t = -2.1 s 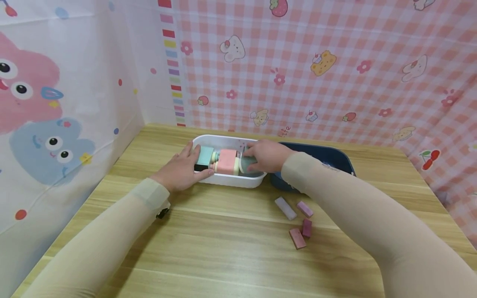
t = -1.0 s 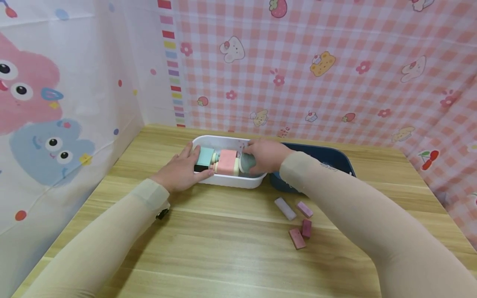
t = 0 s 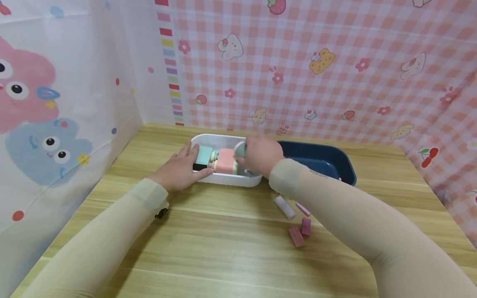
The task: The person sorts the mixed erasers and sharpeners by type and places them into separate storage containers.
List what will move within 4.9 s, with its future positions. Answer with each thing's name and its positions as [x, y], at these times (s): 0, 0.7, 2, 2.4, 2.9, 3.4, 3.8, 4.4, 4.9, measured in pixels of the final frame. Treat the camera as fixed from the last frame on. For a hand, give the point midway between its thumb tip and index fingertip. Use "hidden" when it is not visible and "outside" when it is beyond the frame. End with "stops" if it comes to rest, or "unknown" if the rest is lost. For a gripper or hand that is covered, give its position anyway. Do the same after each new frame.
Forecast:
gray-green cylindrical pencil sharpener: [241, 152] [241, 161] [242, 158] [241, 143] [243, 158] [245, 158] [246, 160] [251, 156] [251, 156]
right hand: [242, 154] [239, 154] [240, 157] [237, 148] [240, 154] [242, 156] [244, 157] [283, 148] [312, 148]

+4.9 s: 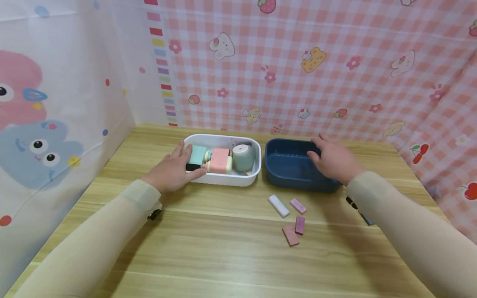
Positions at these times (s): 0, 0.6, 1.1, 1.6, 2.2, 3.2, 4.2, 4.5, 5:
dark blue-gray eraser: [367, 219] [367, 219] [367, 219] [367, 219] [367, 219] [367, 219] [366, 217] [362, 214] [364, 203]
right hand: [305, 146] [320, 152] [326, 155] [321, 158] [316, 163] [357, 210] [356, 214] [353, 216] [354, 207]

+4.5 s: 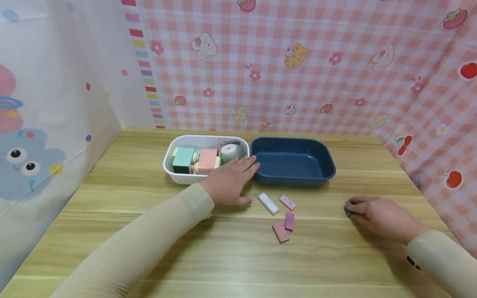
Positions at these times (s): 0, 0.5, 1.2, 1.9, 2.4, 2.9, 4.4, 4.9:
dark blue-gray eraser: [349, 208] [350, 196] [334, 171] hidden hidden hidden hidden hidden
right hand: [341, 210] [341, 200] [326, 174] [301, 160] [289, 157] [276, 157] [265, 157] [264, 158]

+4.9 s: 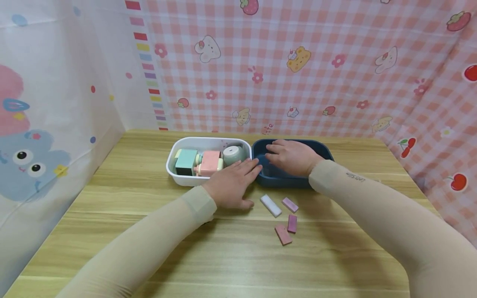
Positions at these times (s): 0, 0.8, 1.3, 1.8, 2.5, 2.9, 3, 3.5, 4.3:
right hand: [266, 160] [270, 170] [273, 194] [273, 225] [276, 238] [276, 237] [276, 237] [274, 231] [278, 215]

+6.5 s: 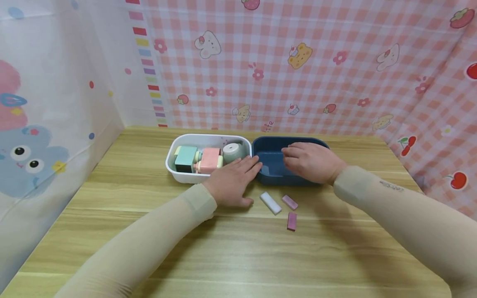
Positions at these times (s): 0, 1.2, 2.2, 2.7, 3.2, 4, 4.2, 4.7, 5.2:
right hand: [282, 166] [275, 160] [274, 163] [273, 169] [276, 172] [277, 191] [279, 198] [274, 205] [270, 207]

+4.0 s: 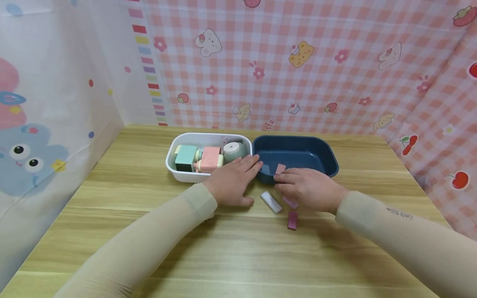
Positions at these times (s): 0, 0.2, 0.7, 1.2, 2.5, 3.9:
right hand: [278, 191] [280, 197] [274, 205] [270, 207] [263, 211] [264, 208]

